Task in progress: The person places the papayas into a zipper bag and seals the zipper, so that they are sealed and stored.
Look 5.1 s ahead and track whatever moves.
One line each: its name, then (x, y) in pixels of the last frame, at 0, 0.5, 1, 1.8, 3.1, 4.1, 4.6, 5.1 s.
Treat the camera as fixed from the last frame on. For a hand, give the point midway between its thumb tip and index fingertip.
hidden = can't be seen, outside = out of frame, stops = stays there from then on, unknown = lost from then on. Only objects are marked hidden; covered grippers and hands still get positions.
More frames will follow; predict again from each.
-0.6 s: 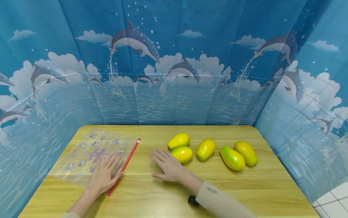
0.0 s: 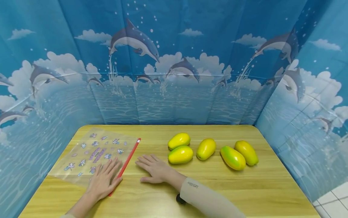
left hand: (127, 170) (128, 171) (127, 171) (127, 172) (126, 179) (123, 176) (117, 168) (111, 165)

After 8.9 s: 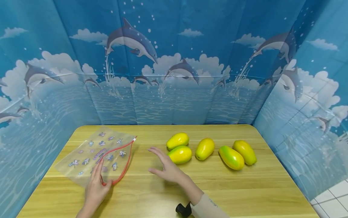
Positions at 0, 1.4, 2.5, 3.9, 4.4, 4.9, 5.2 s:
yellow papaya: (245, 152) (245, 152) (245, 152) (245, 152) (246, 151) (248, 146) (242, 143)
right hand: (154, 159) (243, 150) (262, 154) (258, 156) (259, 154) (261, 149) (255, 146)

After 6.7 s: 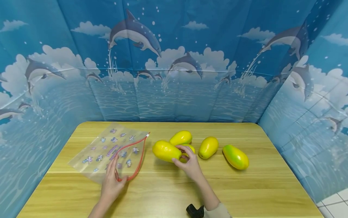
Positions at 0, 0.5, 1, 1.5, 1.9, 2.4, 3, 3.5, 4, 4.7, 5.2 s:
clear printed zipper bag with red zip: (111, 151) (113, 151) (114, 151) (119, 150) stops
yellow papaya: (166, 151) (149, 162) (142, 164) (137, 164) (134, 164) (131, 163) (125, 161) (123, 161) (126, 159) stops
left hand: (128, 166) (129, 166) (131, 167) (134, 167) (136, 167) stops
right hand: (179, 153) (161, 162) (153, 164) (146, 163) (143, 163) (142, 163) (139, 162) (138, 163) (145, 160) (182, 148) (215, 145)

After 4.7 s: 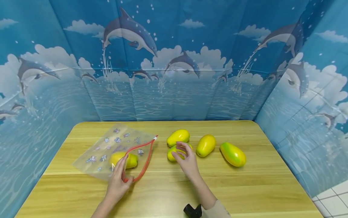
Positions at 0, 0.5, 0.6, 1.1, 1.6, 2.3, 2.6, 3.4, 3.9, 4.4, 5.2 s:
yellow papaya with green streak: (233, 154) (233, 154) (233, 154) (233, 154) (233, 154) (233, 154) (234, 153) (230, 147) (201, 148) (180, 153) (157, 160)
right hand: (180, 148) (212, 144) (219, 144) (242, 149) (243, 156) (244, 157) (245, 157) (241, 151) (213, 151) (192, 155) (169, 160)

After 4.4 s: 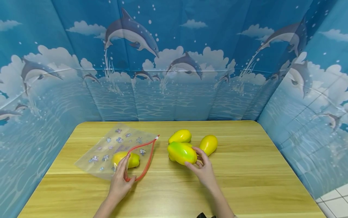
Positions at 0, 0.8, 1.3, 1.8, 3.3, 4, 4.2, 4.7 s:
yellow papaya: (125, 160) (125, 160) (125, 160) (118, 160) (102, 160) (98, 160) stops
yellow papaya with green streak: (182, 154) (158, 161) (152, 161) (145, 164) (132, 164) (125, 164) stops
right hand: (194, 155) (171, 160) (163, 160) (157, 162) (143, 163) (140, 162) (139, 163) (144, 160)

